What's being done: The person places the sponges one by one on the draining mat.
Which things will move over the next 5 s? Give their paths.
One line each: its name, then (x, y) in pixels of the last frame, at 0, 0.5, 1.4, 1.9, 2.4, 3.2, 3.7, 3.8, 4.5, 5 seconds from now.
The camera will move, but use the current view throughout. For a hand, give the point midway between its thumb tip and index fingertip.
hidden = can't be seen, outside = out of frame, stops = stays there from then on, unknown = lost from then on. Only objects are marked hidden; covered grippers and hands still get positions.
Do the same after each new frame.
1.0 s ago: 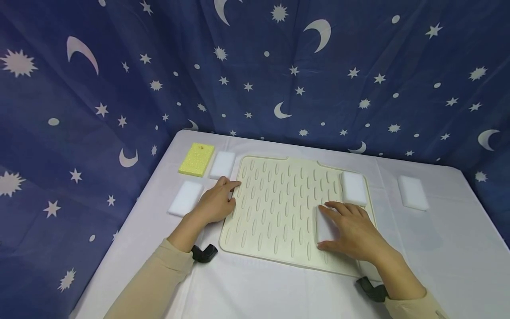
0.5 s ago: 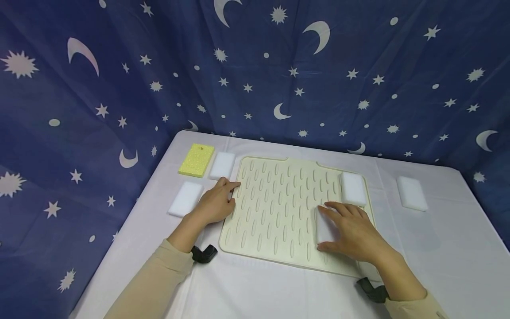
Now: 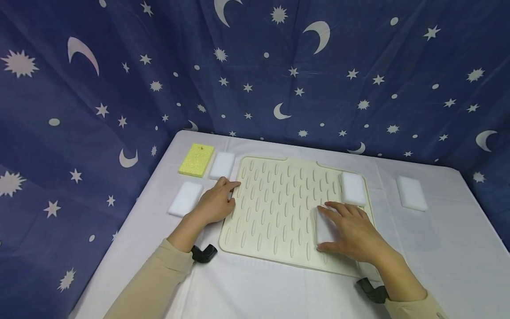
right hand: (318, 228) (321, 224) (342, 209) (358, 202) (368, 198) (383, 191) (387, 190) (389, 191) (400, 193) (406, 195)

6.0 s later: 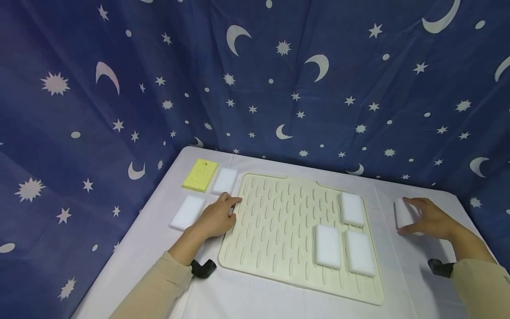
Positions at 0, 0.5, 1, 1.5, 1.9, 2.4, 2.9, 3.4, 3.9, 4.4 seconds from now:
white rectangular sponge: (408, 215) (403, 213) (396, 211) (386, 209) (377, 206) (367, 204) (357, 203) (350, 201) (342, 198) (336, 200)
right hand: (401, 214) (396, 211) (388, 210) (377, 208) (369, 205) (359, 202) (349, 201) (341, 198) (333, 195) (326, 196)

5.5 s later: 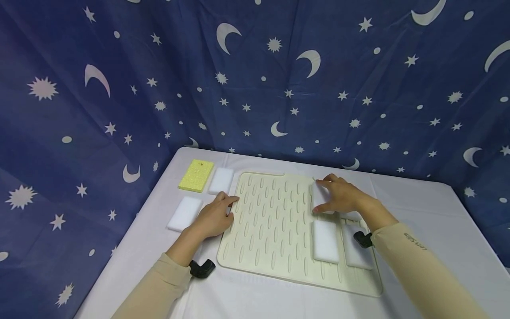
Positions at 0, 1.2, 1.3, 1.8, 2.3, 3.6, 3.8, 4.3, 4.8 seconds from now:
right hand: (314, 195) (313, 197) (313, 197) (313, 196) (313, 195) (332, 194) (336, 194) (345, 196) (355, 200)

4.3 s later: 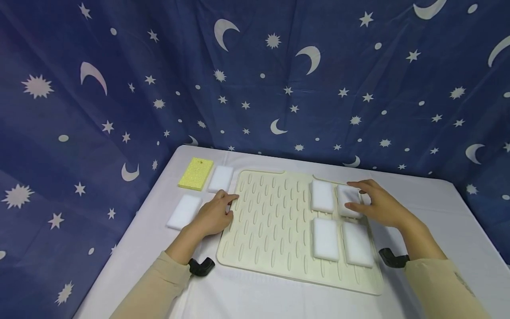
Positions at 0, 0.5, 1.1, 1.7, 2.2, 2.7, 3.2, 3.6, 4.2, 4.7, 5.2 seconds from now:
left hand: (235, 204) (235, 204) (235, 204) (235, 204) (235, 204) (235, 204) (235, 204) (234, 203) (231, 197) (224, 186) (224, 182)
right hand: (345, 194) (356, 198) (364, 207) (364, 211) (363, 214) stops

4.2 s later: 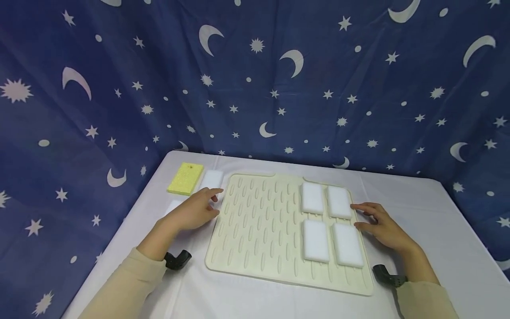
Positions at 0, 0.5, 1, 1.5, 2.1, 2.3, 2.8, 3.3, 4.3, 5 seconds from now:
white rectangular sponge: (210, 183) (210, 183) (210, 183) (210, 183) (210, 183) (210, 183) (212, 184) (211, 184) (216, 183) (225, 182)
left hand: (220, 200) (213, 189) (213, 185) (214, 184) (215, 185) (215, 185) (216, 185) (216, 185) (219, 182) (228, 182)

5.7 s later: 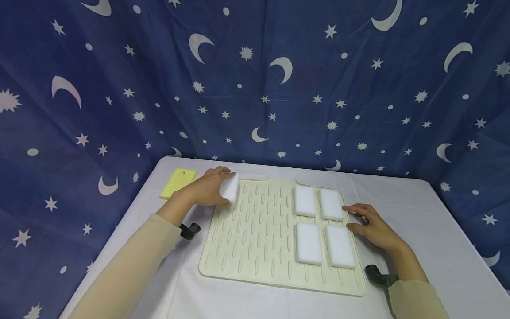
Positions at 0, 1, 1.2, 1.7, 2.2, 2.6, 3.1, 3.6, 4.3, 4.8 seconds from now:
white rectangular sponge: (228, 188) (248, 192) (253, 193) (262, 196) (270, 198) (274, 199) (278, 200) stops
left hand: (232, 188) (253, 193) (257, 194) (267, 197) (274, 198) (278, 199) (282, 200) stops

